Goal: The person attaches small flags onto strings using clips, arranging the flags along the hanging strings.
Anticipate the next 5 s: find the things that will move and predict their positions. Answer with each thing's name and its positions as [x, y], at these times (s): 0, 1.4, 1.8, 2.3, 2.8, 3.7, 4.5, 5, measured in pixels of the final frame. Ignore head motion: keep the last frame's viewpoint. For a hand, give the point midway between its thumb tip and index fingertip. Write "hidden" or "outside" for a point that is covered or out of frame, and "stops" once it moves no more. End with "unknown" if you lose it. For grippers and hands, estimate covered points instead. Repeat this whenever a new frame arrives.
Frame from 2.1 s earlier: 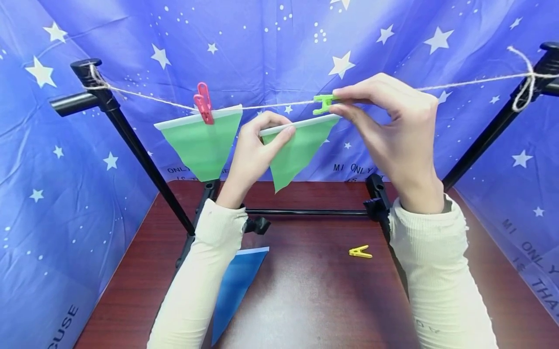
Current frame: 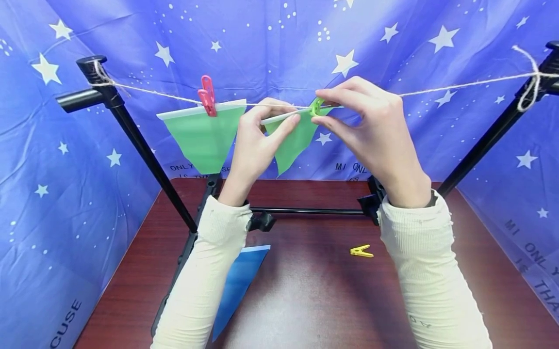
left hand: [302, 112] [283, 149] [276, 159] [264, 175] [256, 188] [245, 209] [245, 223] [248, 234]
right hand: [319, 107] [337, 119] [346, 135] [356, 157] [368, 179] [375, 208] [370, 230] [364, 242]

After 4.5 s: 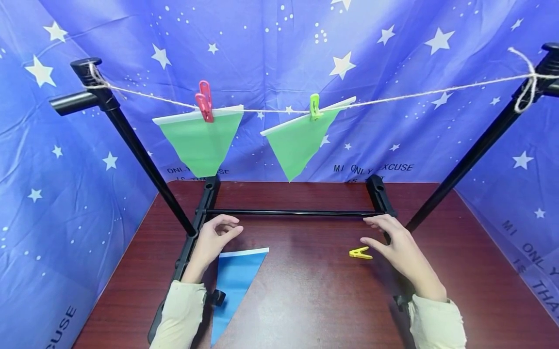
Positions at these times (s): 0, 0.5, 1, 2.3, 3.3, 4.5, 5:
blue triangular flag: [235, 281] [235, 281] [235, 281] [236, 280] [242, 271] [248, 263] [250, 256]
yellow clip: [360, 254] [360, 254] [360, 254] [356, 251] [354, 243] [362, 235] [367, 226]
left hand: [243, 226] [246, 237] [246, 245] [243, 256] [243, 246] [252, 242] [255, 236]
right hand: [369, 231] [363, 244] [362, 252] [365, 257] [363, 247] [370, 234] [373, 226]

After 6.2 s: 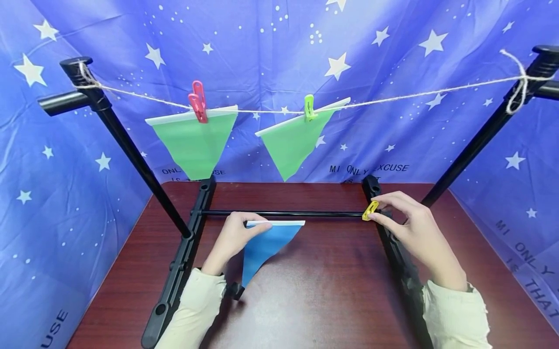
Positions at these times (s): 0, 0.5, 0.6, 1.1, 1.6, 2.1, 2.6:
blue triangular flag: [263, 243] [272, 238] [273, 237] [283, 232] [302, 225] [314, 221] [329, 215]
yellow clip: [370, 210] [378, 199] [380, 196] [383, 186] [394, 170] [408, 153] [421, 138]
left hand: [275, 226] [282, 221] [284, 221] [293, 218] [308, 214] [320, 210] [337, 202]
right hand: [376, 211] [387, 198] [388, 196] [391, 187] [404, 170] [421, 150] [433, 135]

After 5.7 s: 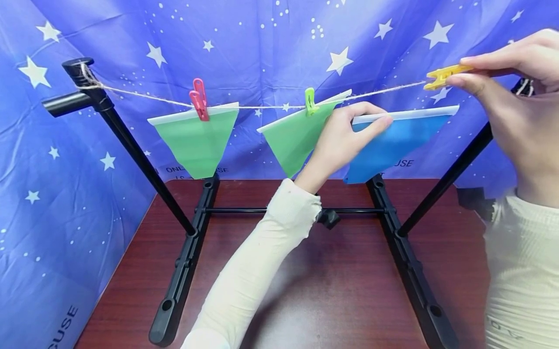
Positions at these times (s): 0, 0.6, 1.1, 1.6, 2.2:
left hand: [398, 118] [397, 107] [399, 105] [401, 107] [404, 111]

